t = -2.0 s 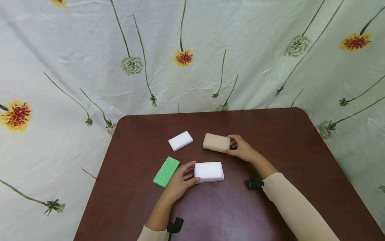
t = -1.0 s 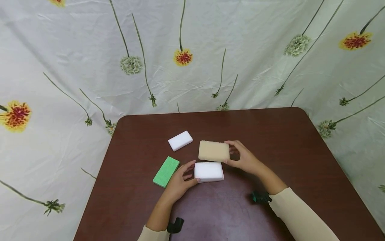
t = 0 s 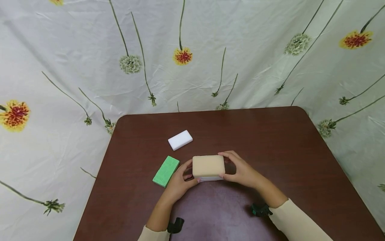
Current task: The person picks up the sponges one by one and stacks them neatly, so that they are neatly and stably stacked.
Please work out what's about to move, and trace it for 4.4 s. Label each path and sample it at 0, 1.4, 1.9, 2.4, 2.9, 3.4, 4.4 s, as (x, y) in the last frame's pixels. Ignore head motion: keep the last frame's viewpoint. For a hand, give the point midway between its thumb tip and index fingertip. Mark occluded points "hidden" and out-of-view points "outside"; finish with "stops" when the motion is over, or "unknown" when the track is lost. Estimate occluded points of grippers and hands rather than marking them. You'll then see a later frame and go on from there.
left hand: (190, 168) (190, 167) (189, 167) (179, 167) (167, 167) (154, 171) (151, 178)

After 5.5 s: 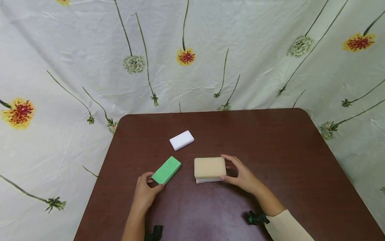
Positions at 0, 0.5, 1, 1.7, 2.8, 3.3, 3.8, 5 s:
green sponge: (167, 171) (168, 169) (171, 164) (180, 160) (205, 166) (209, 166) stops
left hand: (151, 178) (151, 175) (154, 169) (161, 166) (185, 167) (190, 166) (191, 165) (186, 162)

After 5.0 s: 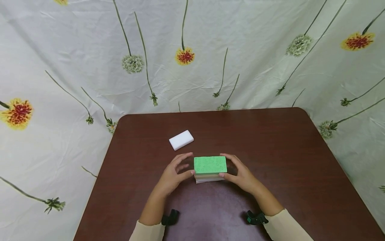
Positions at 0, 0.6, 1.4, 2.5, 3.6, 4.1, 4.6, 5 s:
white sponge: (181, 140) (181, 140) (181, 140) (181, 139) (181, 143) (182, 142) (190, 144) (197, 150)
left hand: (186, 162) (168, 150) (162, 142) (166, 143) (165, 147) (167, 147) (172, 149) (179, 153)

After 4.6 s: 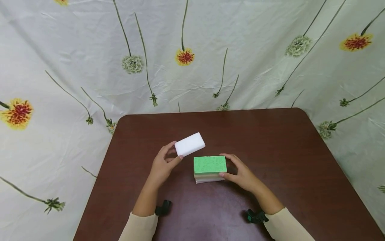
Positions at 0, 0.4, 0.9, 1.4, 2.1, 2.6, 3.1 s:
white sponge: (189, 145) (197, 150) (205, 157) (210, 161) stops
left hand: (172, 149) (179, 153) (187, 158) (192, 161) stops

